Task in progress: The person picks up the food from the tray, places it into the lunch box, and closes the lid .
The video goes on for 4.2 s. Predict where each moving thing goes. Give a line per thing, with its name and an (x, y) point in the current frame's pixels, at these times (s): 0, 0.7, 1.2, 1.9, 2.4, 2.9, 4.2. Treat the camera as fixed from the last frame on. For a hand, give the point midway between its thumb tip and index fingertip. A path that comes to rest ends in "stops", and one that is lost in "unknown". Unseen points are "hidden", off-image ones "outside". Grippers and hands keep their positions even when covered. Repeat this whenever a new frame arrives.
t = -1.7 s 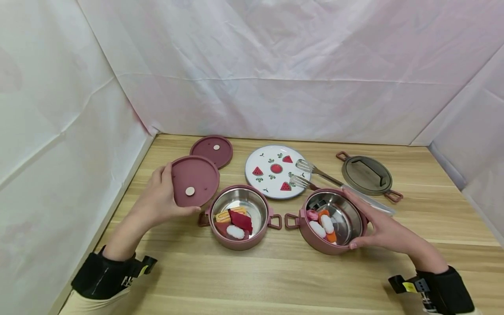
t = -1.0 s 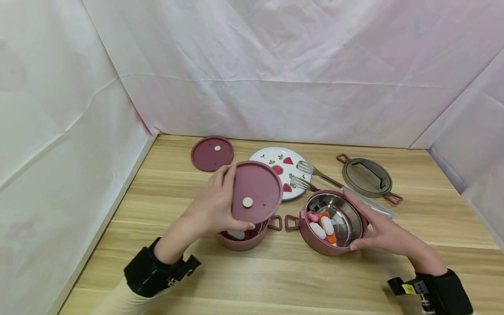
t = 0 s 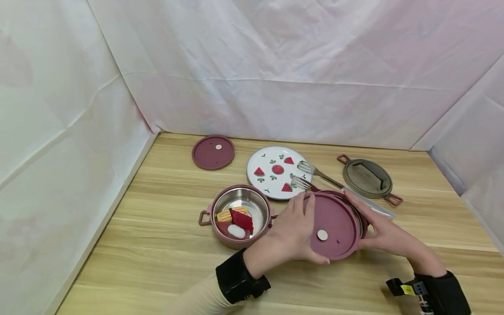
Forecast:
round mauve lid with white valve: (330, 226) (336, 222) (338, 219) (335, 218) (334, 217) (334, 217) (330, 215)
left hand: (322, 228) (329, 224) (336, 222) (337, 218) unknown
right hand: (351, 220) (353, 222) (344, 211) (339, 205) stops

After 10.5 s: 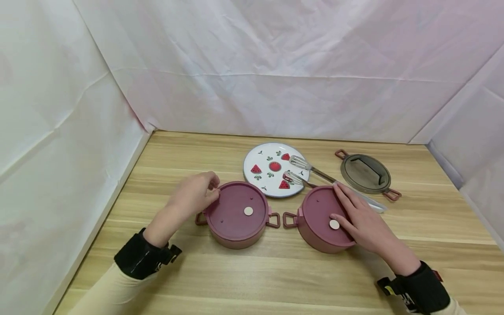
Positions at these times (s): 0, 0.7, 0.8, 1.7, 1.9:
left hand: (219, 190) (229, 196) (229, 196) unknown

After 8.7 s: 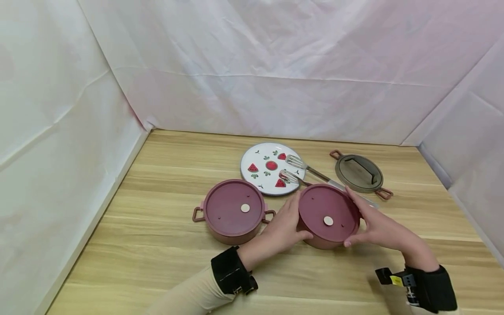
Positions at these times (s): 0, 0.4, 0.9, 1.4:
round mauve lid with white valve: (329, 213) (329, 212) (330, 208) (320, 196)
mauve steel-lined lunch box bowl: (328, 220) (328, 220) (329, 217) (320, 205)
right hand: (346, 214) (347, 216) (349, 212) (341, 201)

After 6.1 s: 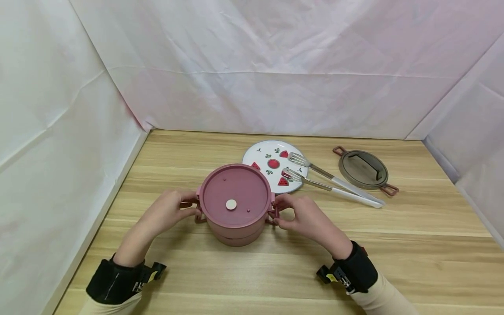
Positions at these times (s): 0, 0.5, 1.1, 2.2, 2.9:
left hand: (202, 206) (199, 210) (204, 209) (195, 190) (197, 187)
right hand: (273, 214) (273, 211) (267, 210) (271, 188) (273, 183)

